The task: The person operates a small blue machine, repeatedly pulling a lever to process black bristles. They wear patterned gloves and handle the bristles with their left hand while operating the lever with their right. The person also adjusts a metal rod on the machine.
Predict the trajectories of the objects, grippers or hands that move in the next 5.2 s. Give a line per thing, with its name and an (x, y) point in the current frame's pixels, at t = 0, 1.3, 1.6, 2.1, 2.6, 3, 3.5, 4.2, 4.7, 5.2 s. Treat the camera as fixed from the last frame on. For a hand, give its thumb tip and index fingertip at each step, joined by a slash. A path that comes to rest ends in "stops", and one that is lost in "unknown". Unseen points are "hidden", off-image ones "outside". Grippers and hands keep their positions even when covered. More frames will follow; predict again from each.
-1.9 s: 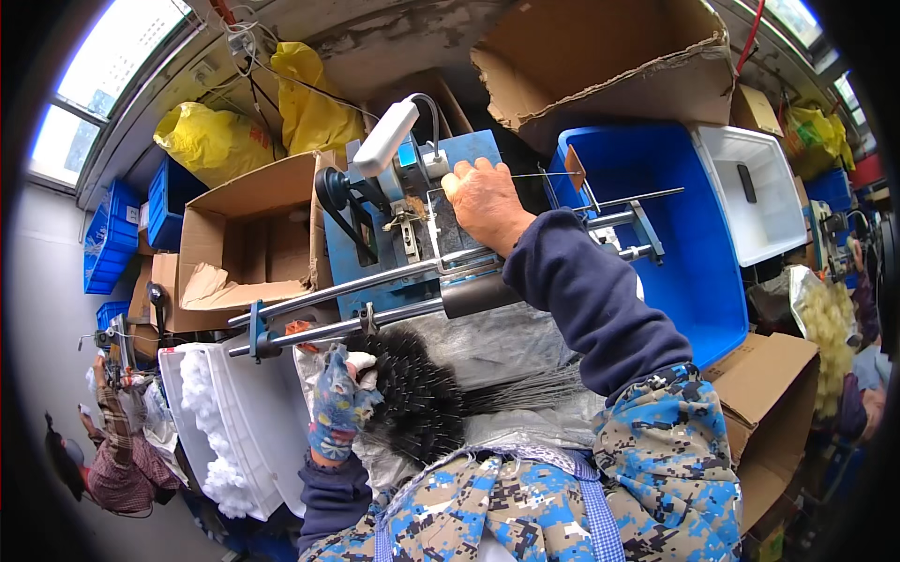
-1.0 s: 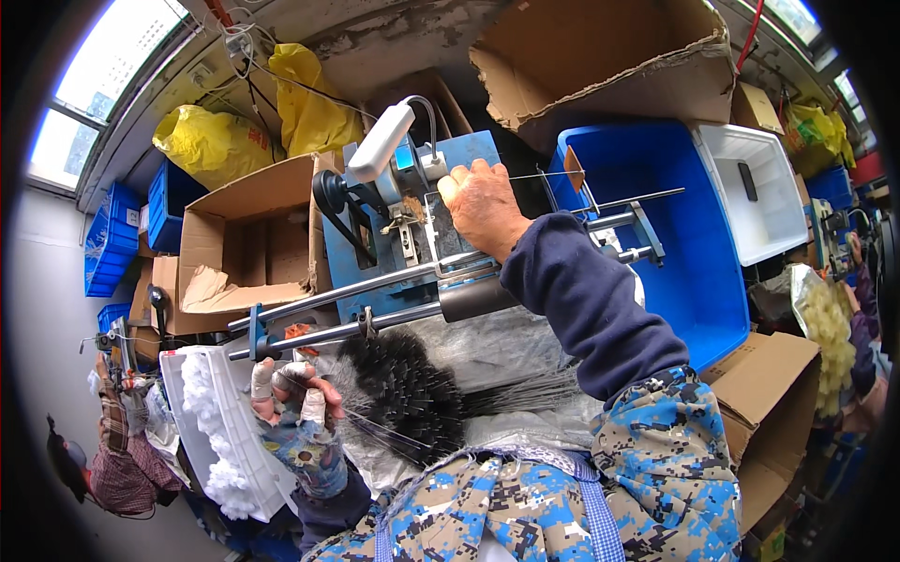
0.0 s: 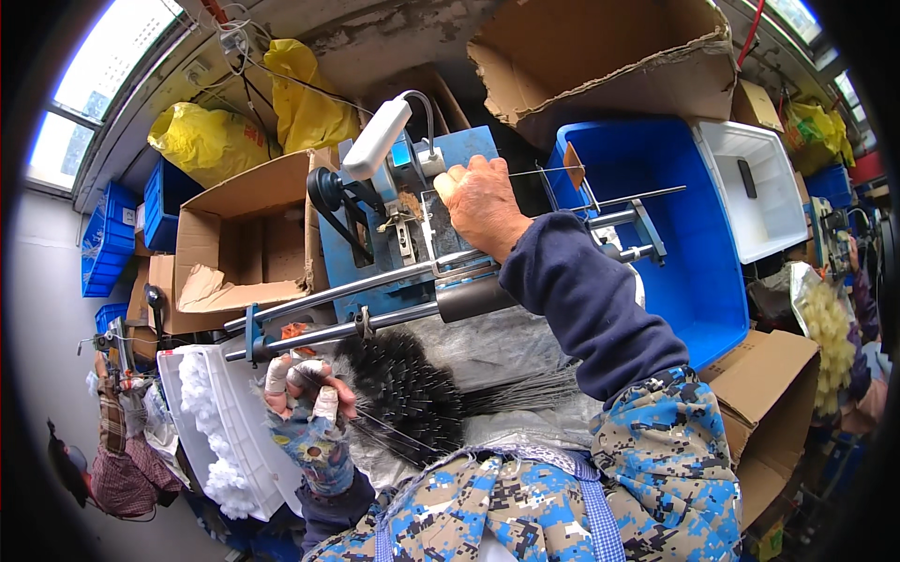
sliding machine carriage with black grip: (475, 298) (439, 306) (496, 290) (480, 299) (480, 299) (480, 299) (480, 299) (485, 297) (414, 314) (488, 293)
black wire-stem brush: (523, 173) (476, 176) (535, 169) hidden hidden hidden hidden hidden hidden hidden
black wire-stem brush: (363, 414) (359, 419) (370, 403) (398, 397) (526, 169) (526, 173) (525, 173) (513, 169) (453, 182) (530, 168)
left hand: (326, 395)/(278, 351) (326, 398)/(279, 358) (329, 382)/(286, 341) (378, 383)/(344, 358) (367, 368)/(361, 342) (366, 374)/(366, 350) (366, 377)/(363, 363) (382, 397)/(378, 376) (340, 405)/(334, 382) (268, 408)/(218, 366)
right hand: (457, 195)/(451, 193) (433, 238)/(440, 212) (511, 175)/(511, 158) (430, 407)/(408, 384) (455, 194)/(453, 189) (459, 197)/(456, 189) (459, 199)/(455, 192) (478, 238)/(483, 191) (400, 249)/(415, 196) (512, 186)/(504, 178)

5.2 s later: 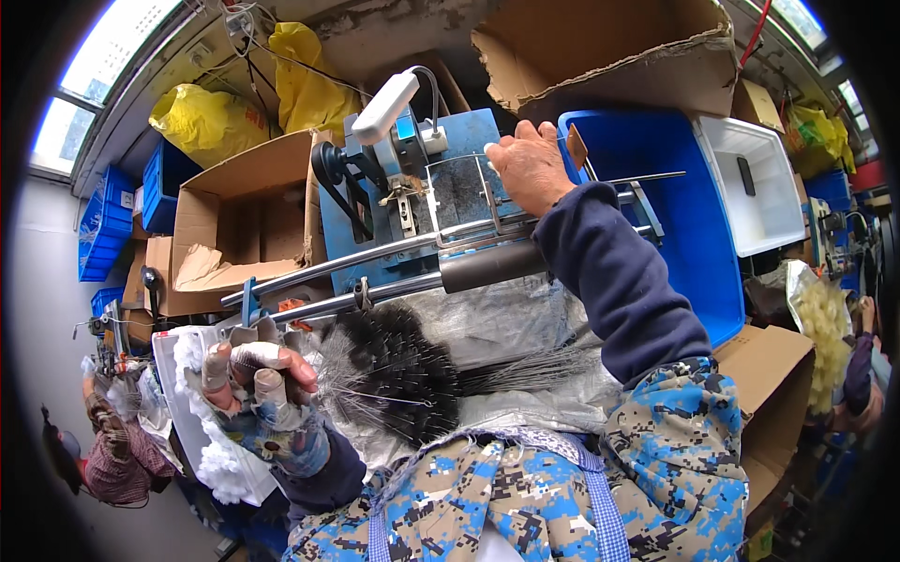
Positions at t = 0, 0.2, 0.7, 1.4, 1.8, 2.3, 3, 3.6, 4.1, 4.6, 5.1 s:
sliding machine carriage with black grip: (492, 267) (492, 267) (492, 267) (492, 267) (492, 267) (485, 267) (438, 281) (480, 269) stops
black wire-stem brush: (345, 392) (307, 414) hidden hidden hidden hidden hidden hidden hidden hidden hidden
black wire-stem brush: hidden hidden hidden (522, 151) (521, 151) (503, 150) (468, 159) hidden hidden hidden hidden
black wire-stem brush: hidden hidden hidden hidden (366, 411) (358, 411) (369, 401) (329, 412) hidden hidden hidden
left hand: (262, 379)/(212, 335) (207, 406)/(191, 369) (296, 416)/(295, 399) (288, 437)/(275, 414) (295, 393)/(255, 336) (282, 380)/(271, 339) (298, 369)/(289, 331) (220, 393)/(212, 358) (302, 351)/(290, 333) (320, 352)/(319, 334) (273, 387)/(222, 374)
right hand: (508, 166)/(500, 159) (555, 258)/(544, 250) (500, 286)/(480, 260) (454, 172)/(451, 168) (452, 173)/(449, 170) (472, 202)/(480, 162) (425, 220)/(438, 176) (545, 223)/(543, 227) (480, 287)/(474, 275) (453, 171)/(452, 167) (453, 173)/(450, 168)

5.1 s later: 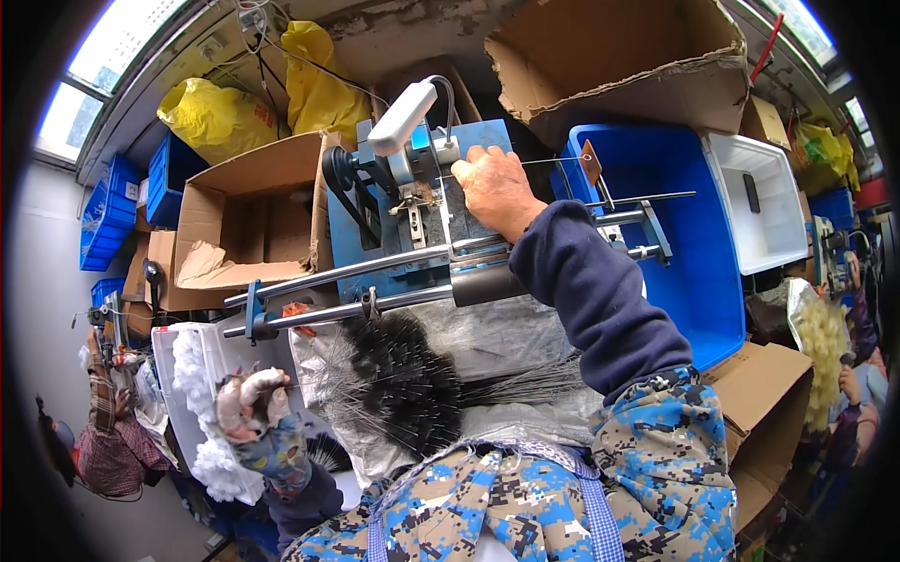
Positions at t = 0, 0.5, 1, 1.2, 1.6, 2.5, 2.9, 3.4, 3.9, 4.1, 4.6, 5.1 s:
sliding machine carriage with black grip: (491, 284) (491, 284) (496, 282) (471, 287) (454, 291) (494, 282) stops
black wire-stem brush: (536, 162) (533, 161) (527, 164) (502, 165) (491, 168) hidden hidden hidden hidden hidden hidden hidden
black wire-stem brush: hidden (365, 402) (382, 397) (384, 398) (375, 398) (414, 383) (544, 171) stops
black wire-stem brush: hidden hidden hidden hidden hidden hidden hidden hidden (353, 411) (365, 409) (374, 405) (377, 403)
left hand: (277, 390)/(226, 374) (299, 382)/(260, 352) (318, 370)/(288, 338) (321, 373)/(291, 347) (314, 377)/(283, 355) (392, 402)/(363, 385) (366, 382)/(367, 354) (350, 385)/(348, 355) (290, 398)/(229, 361) (307, 389)/(251, 353) (328, 381)/(279, 343) (336, 376)/(293, 340)
right hand: (467, 183)/(464, 178) (463, 181)/(460, 177) (483, 221)/(496, 183) (452, 223)/(470, 177) (442, 233)/(458, 181) (416, 410)/(398, 373) (473, 185)/(474, 180) stops

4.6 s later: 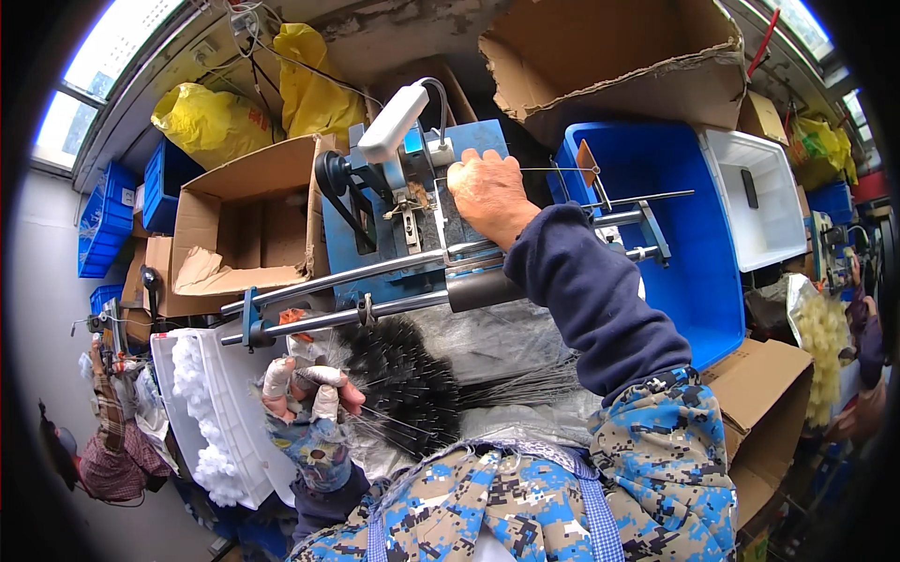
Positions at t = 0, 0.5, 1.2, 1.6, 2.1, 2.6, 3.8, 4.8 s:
black wire-stem brush: (534, 169) (535, 171) (520, 165) (506, 165) (499, 167) (544, 194) hidden hidden
black wire-stem brush: (373, 412) (375, 410) (394, 397) (392, 406) (362, 421) (351, 432) (424, 373) hidden
left hand: (327, 388)/(277, 352) (334, 383)/(290, 348) (360, 366)/(328, 325) (355, 374)/(321, 335) (317, 390)/(278, 356) (296, 403)/(256, 372) (388, 436)/(322, 367) (332, 401)/(318, 354)
right hand: (464, 189)/(464, 180) (465, 189)/(464, 182) (473, 195)/(481, 172) (468, 226)/(482, 183) (464, 234)/(471, 190) (570, 219)/(566, 219) (436, 394)/(416, 376) (498, 398)/(497, 391)

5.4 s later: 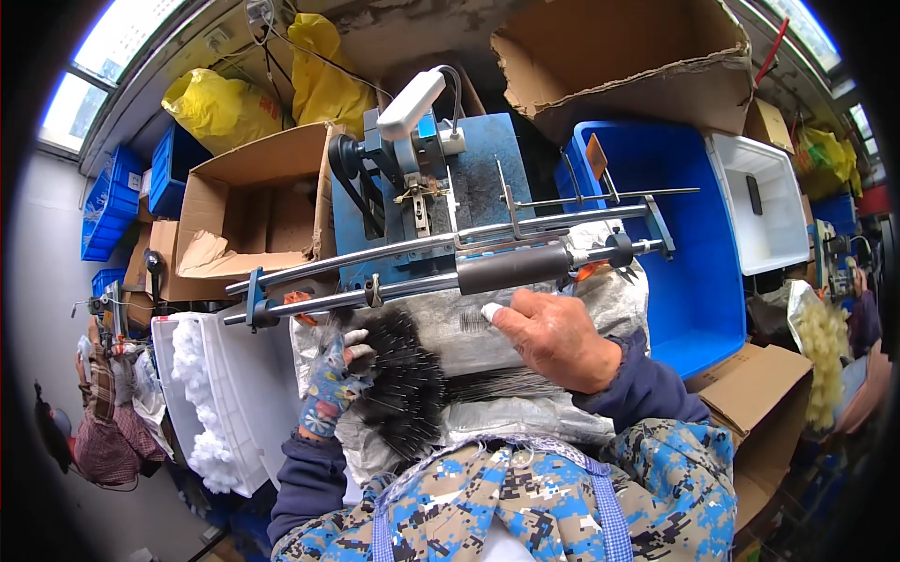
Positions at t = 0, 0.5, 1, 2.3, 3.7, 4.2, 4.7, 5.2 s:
black wire-stem brush: hidden (550, 166) (547, 151) (532, 155) hidden hidden hidden hidden
black wire-stem brush: hidden hidden hidden (349, 398) (552, 169) (552, 159) (551, 154) (531, 157)
black wire-stem brush: hidden hidden hidden hidden hidden (343, 405) (374, 399) (389, 397)
left hand: (366, 375)/(367, 347) (351, 387)/(331, 345) (348, 385)/(347, 352) (279, 373)/(230, 331) (323, 358)/(326, 336) (276, 399)/(209, 359) (320, 377)/(268, 332) (341, 371)/(294, 329)
right hand: (516, 324)/(499, 314) (485, 175)/(483, 169) (484, 173)/(474, 169) (496, 202)/(507, 173) (483, 177)/(482, 172) (481, 172)/(479, 169) (477, 172)/(469, 165) (492, 214)/(506, 174)

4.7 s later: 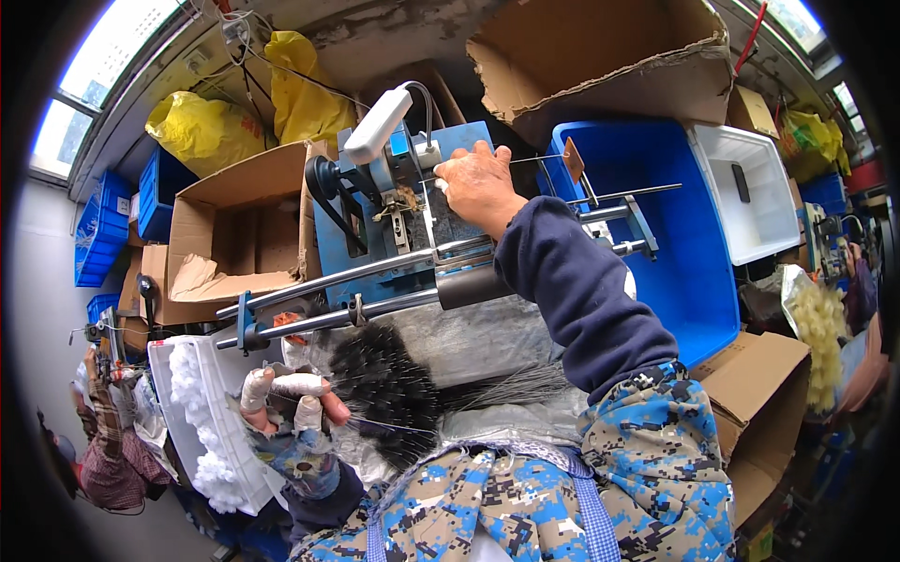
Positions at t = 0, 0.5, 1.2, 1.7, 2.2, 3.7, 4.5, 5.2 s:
sliding machine carriage with black grip: (477, 287) (479, 285) (478, 285) (479, 286) (479, 286) (479, 286) (482, 285) (447, 292)
black wire-stem brush: (523, 160) (503, 165) (495, 165) hidden hidden hidden hidden hidden
black wire-stem brush: (360, 420) (374, 417) (345, 412) (300, 417) hidden hidden hidden hidden
black wire-stem brush: hidden hidden hidden (507, 292) hidden (520, 166) (507, 163) (478, 169)
left hand: (307, 402)/(253, 363) (327, 396)/(278, 359) (291, 386)/(255, 355) (228, 404)/(197, 376) (373, 387)/(365, 359) (319, 393)/(261, 350) (329, 380)/(279, 341) (305, 385)/(262, 349)
right hand: (450, 185)/(442, 178) (468, 225)/(479, 185) (467, 220)/(475, 183) (540, 295)/(519, 281) (457, 208)/(451, 203) (447, 184)/(447, 183) (464, 224)/(477, 179) (435, 233)/(447, 195)

